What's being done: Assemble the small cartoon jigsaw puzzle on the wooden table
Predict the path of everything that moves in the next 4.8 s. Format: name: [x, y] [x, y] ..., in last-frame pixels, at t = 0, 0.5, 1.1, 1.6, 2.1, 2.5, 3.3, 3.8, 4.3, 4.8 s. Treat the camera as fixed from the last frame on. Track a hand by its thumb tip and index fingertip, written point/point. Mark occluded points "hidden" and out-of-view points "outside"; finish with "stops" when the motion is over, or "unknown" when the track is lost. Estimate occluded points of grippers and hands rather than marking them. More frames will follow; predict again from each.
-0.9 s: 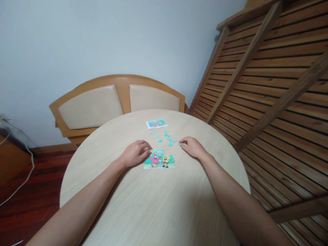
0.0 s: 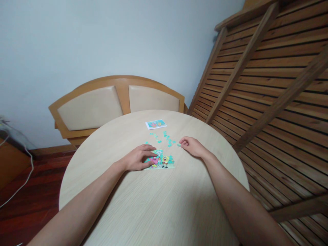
partly assembled cartoon jigsaw puzzle: [159, 161] [158, 159] [159, 159] [159, 159] [159, 159] [159, 159] [159, 159] [154, 156] stops
turquoise jigsaw piece: hidden hidden hidden hidden hidden hidden hidden [170, 149] [171, 155] [176, 156]
right hand: [182, 145]/[180, 145] [180, 146]/[175, 147] [176, 145]/[173, 142] [176, 146]/[175, 145] [177, 145]/[175, 145] [176, 146]/[176, 145] [159, 147]/[156, 140] [172, 149]/[167, 148] [174, 156]/[170, 157] [173, 161]/[170, 157]

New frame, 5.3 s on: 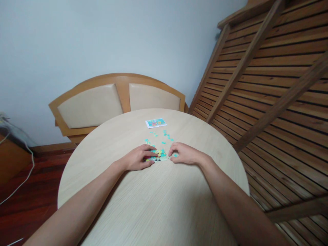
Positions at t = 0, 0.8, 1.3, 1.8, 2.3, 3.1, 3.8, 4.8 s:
partly assembled cartoon jigsaw puzzle: [154, 154] [154, 155] [155, 155] [157, 157] [157, 157] [157, 157] [157, 160] [156, 161]
left hand: [154, 163]/[160, 156] [154, 163]/[159, 157] [154, 163]/[160, 157] [155, 165]/[162, 159] [155, 165]/[162, 159] [155, 165]/[162, 159] [157, 169]/[163, 162] [150, 151]/[151, 145]
right hand: [173, 159]/[169, 158] [170, 160]/[168, 159] [177, 158]/[176, 155] [175, 156]/[174, 153] [170, 155]/[169, 154] [169, 154]/[170, 155] [176, 151]/[175, 151] [179, 145]/[177, 145]

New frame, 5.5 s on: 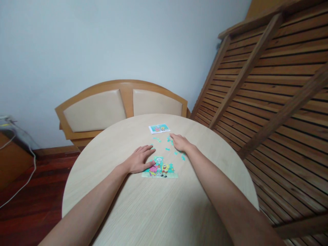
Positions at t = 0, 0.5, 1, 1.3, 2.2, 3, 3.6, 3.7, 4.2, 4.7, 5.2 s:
turquoise jigsaw piece: hidden [180, 153] [180, 152] [172, 159] [170, 162] [171, 165] hidden hidden hidden hidden hidden
left hand: [155, 163]/[155, 151] [155, 165]/[155, 152] [160, 170]/[162, 156] [162, 170]/[164, 157] unknown
right hand: [174, 140]/[170, 135] [197, 153]/[196, 152] [181, 156]/[181, 155] [169, 160]/[173, 159] [169, 163]/[170, 162] [172, 165]/[172, 163] [179, 157]/[177, 155] [182, 156]/[179, 153] [190, 154]/[188, 152] [185, 153]/[183, 153] [180, 153]/[179, 151]

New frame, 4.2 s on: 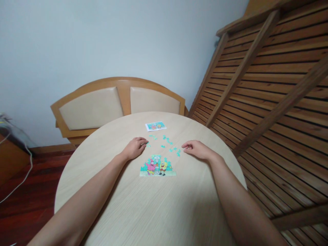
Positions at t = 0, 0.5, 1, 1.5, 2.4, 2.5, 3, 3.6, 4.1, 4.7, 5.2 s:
turquoise jigsaw piece: [175, 149] [175, 149] [174, 148] [162, 154] [159, 156] [159, 156] [160, 157] hidden hidden hidden hidden
left hand: [146, 145]/[149, 143] [147, 146]/[149, 143] [150, 148]/[150, 142] [153, 159]/[153, 143] stops
right hand: [184, 150]/[182, 149] [178, 150]/[177, 150] [174, 150]/[174, 148] [162, 155]/[162, 154] [161, 157]/[158, 158] [161, 157]/[158, 157] [161, 159]/[159, 157] [181, 151]/[181, 151] [180, 156]/[177, 152] [182, 157]/[176, 154] [180, 151]/[178, 149]

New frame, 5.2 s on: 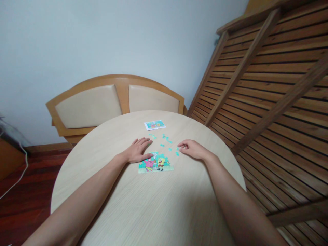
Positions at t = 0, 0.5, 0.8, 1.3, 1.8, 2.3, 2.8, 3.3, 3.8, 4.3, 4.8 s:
turquoise jigsaw piece: hidden hidden hidden hidden [148, 143] [149, 142] [148, 143] [148, 147] [148, 151] stops

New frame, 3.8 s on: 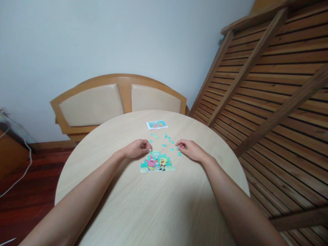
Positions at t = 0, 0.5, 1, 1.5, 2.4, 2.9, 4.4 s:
partly assembled cartoon jigsaw puzzle: [158, 162] [158, 162] [158, 162] [158, 162] [166, 168] [169, 170] [169, 170]
turquoise jigsaw piece: hidden [172, 150] [172, 150] [172, 150] [173, 149] [162, 152] [153, 158]
left hand: [150, 151]/[149, 151] [149, 153]/[148, 154] [149, 152]/[148, 154] [149, 153]/[148, 155] [158, 157]/[159, 148] [163, 154]/[162, 153] [156, 149]/[158, 140]
right hand: [179, 149]/[175, 147] [179, 149]/[175, 147] [179, 149]/[175, 147] [179, 149]/[175, 147] [176, 148]/[173, 148] [163, 154]/[162, 153] [169, 153]/[166, 150]

